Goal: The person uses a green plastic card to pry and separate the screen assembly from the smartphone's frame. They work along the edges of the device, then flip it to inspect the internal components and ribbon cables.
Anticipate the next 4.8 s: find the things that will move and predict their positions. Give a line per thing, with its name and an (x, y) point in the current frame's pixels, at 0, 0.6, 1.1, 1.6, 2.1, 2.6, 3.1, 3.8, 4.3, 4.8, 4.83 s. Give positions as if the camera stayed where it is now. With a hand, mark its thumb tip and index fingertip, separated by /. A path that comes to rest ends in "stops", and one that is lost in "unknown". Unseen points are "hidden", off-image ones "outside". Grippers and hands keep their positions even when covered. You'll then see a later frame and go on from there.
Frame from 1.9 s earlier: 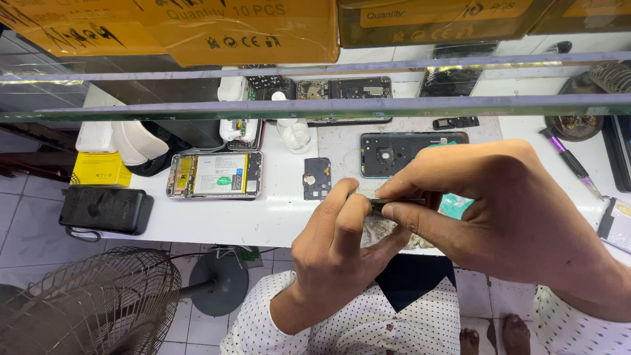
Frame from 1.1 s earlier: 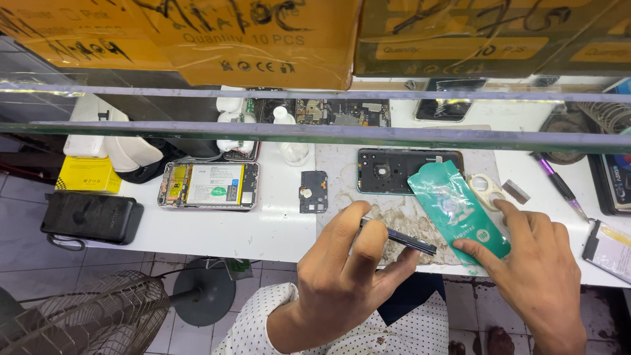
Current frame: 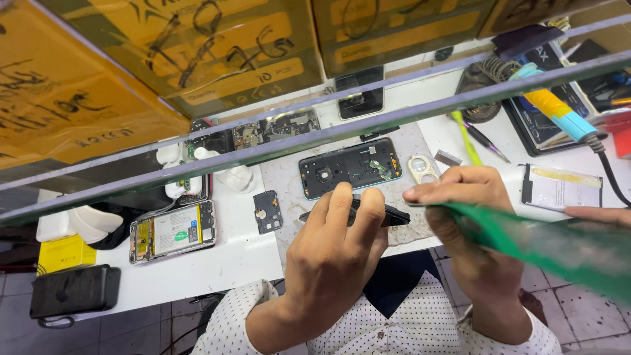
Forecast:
black smartphone: (355, 213) (366, 206) (367, 206) (364, 200) (365, 207) (368, 205) (355, 212) (337, 228) (331, 278) stops
green plastic card: (537, 244) (470, 276) (477, 279) (441, 290) (502, 270) (491, 270) (453, 278) (496, 265) (409, 213) (393, 216) (392, 216)
left hand: (380, 221)/(374, 192) (385, 219)/(381, 186) (390, 222)/(383, 189) (373, 217)/(380, 184) (397, 221)/(381, 191) (398, 221)/(360, 187) (407, 218)/(368, 186) (372, 236)/(377, 203) (369, 291)/(354, 232) stops
right hand: (431, 212)/(433, 203) (404, 242)/(412, 207) (409, 248)/(416, 207) (404, 230)/(412, 202) (410, 228)/(408, 202) (410, 239)/(410, 206) (402, 236)/(409, 200) (415, 231)/(424, 220) (386, 239)/(391, 235) (378, 235)/(383, 228) (377, 235)/(383, 228)

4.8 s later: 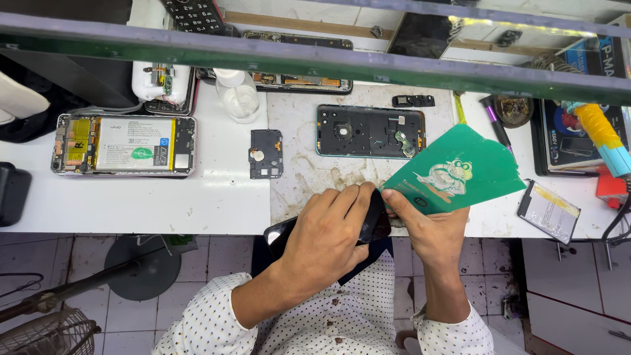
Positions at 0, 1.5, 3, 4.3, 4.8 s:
black smartphone: (326, 228) (390, 192) (309, 184) (357, 181) (351, 181)
green plastic card: (453, 174) (597, 257) (484, 184) (433, 237) (413, 247)
left hand: (364, 247)/(369, 185) (360, 242)/(337, 216) (303, 182)/(342, 166) (308, 153)/(384, 168) (305, 153)/(382, 177)
right hand: (388, 192)/(397, 186) (446, 230)/(472, 230) (396, 197)/(408, 193) (388, 240)/(395, 227) (383, 231)/(385, 227)

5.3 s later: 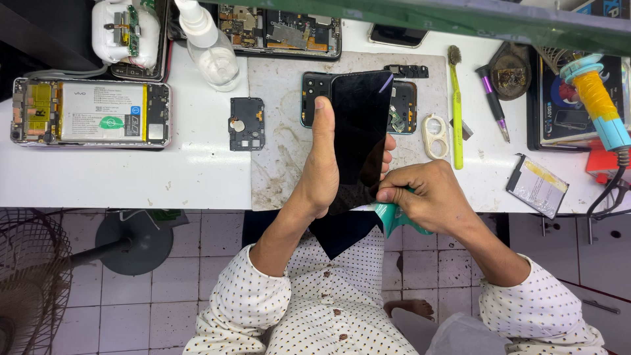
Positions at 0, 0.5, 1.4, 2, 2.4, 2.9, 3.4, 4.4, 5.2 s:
black smartphone: (358, 141) (358, 141) (351, 147) (302, 146) (120, 254) (71, 254) (202, 138) (211, 125) (141, 159)
green plastic card: (406, 213) (407, 213) (412, 218) (429, 169) (250, 161) (163, 125) (265, 82) (269, 80) (222, 63)
clear spray bottle with white nozzle: (210, 51) (210, 51) (210, 51) (210, 51) (210, 51) (308, 75) (330, 142) (323, 143) (377, 21)
left hand: (314, 103)/(387, 140) (314, 103)/(386, 140) (304, 109)/(382, 137) (232, 132)/(344, 134) (26, 301)/(134, 207) (5, 324)/(58, 207) (146, 167)/(220, 93) (155, 144)/(225, 88) (86, 174)/(137, 132)
right hand: (378, 196)/(379, 194) (378, 195)/(379, 194) (387, 216)/(382, 210) (417, 152)/(436, 126) (311, 29)/outside (312, 70)/(284, 2) (317, 153)/(287, 98) (313, 158)/(278, 108) (351, 18)/outside

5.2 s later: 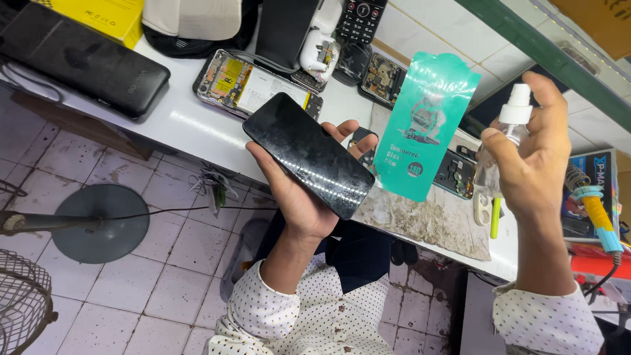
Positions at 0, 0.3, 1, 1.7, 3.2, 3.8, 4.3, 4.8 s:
black smartphone: (309, 155) (296, 157) (296, 157) (369, 161) (416, 184) (418, 184) (404, 181) (405, 183)
green plastic card: (426, 125) (414, 126) (422, 137) (496, 189) (504, 232) (507, 218) (512, 240) (510, 249)
clear spray bottle with white nozzle: (501, 143) (449, 106) (370, 72) (370, 85) stops
left hand: (249, 145)/(329, 137) (234, 145)/(312, 129) (231, 139)/(318, 128) (314, 138)/(402, 144) (373, 156)/(442, 186) (375, 160)/(438, 176) (355, 161)/(429, 176) (353, 165)/(432, 180)
right hand: (485, 134)/(521, 87) (421, 108)/(466, 57) (352, 80)/(393, 28) (465, 232)/(454, 197) (445, 231)/(450, 228) (441, 234)/(450, 223) (445, 224)/(450, 224) (445, 221)/(452, 219)

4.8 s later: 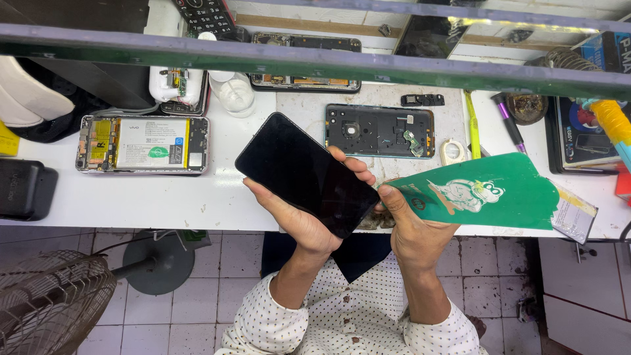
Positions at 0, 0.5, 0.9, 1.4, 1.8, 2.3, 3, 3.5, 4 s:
black smartphone: (308, 175) (304, 178) (341, 177) (350, 173) (350, 172) (350, 171) (345, 171) (336, 172) (317, 172)
green plastic card: (471, 194) (469, 173) (439, 207) (445, 218) (444, 216) (434, 223) (422, 225) (441, 218) (463, 196)
cream plastic piece with two round holes: (453, 152) (453, 152) (453, 152) (453, 152) (453, 152) (453, 152) (453, 152) (461, 152) (455, 96)
left hand: (242, 183)/(338, 157) (238, 190)/(336, 164) (280, 171)/(374, 165) (297, 150)/(375, 159) (296, 155)/(377, 165) (300, 150)/(376, 161) (296, 147)/(372, 159) (279, 150)/(365, 154) (244, 164)/(344, 152)
right hand: (386, 188)/(394, 182) (458, 197)/(484, 166) (391, 222)/(396, 211) (393, 215)/(393, 215) (395, 211)/(396, 215) (383, 211)/(385, 215) (375, 210)/(376, 208) (403, 224)/(416, 186) (388, 229)/(393, 214)

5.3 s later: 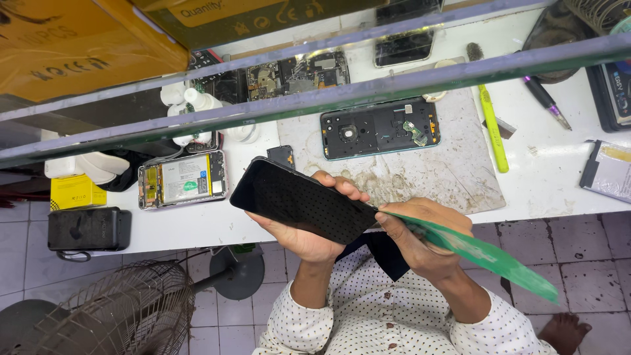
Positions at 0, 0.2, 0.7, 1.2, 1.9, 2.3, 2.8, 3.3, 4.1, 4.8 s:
black smartphone: (304, 200) (317, 194) (324, 191) (324, 190) (326, 194) (316, 206) (306, 242) (313, 245) (312, 239) (329, 188)
green plastic card: (469, 248) (482, 256) (489, 202) (484, 201) (507, 247) (511, 248) (477, 290) (468, 291) (469, 284) (447, 219)
left hand: (245, 213)/(326, 180) (240, 213)/(305, 164) (250, 189)/(324, 166) (251, 194)/(332, 166) (252, 198)/(325, 169) (241, 222)/(315, 187) (223, 251)/(292, 240) (231, 253)/(302, 243) (233, 253)/(307, 236) (266, 178)/(350, 161)
right hand: (380, 215)/(385, 207) (393, 212)/(399, 205) (402, 213)/(404, 199) (406, 209)/(411, 195) (407, 205)/(416, 199) (404, 209)/(411, 203) (408, 249)/(416, 238) (402, 251)/(417, 245) (395, 238)/(407, 227) (399, 222)/(402, 214)

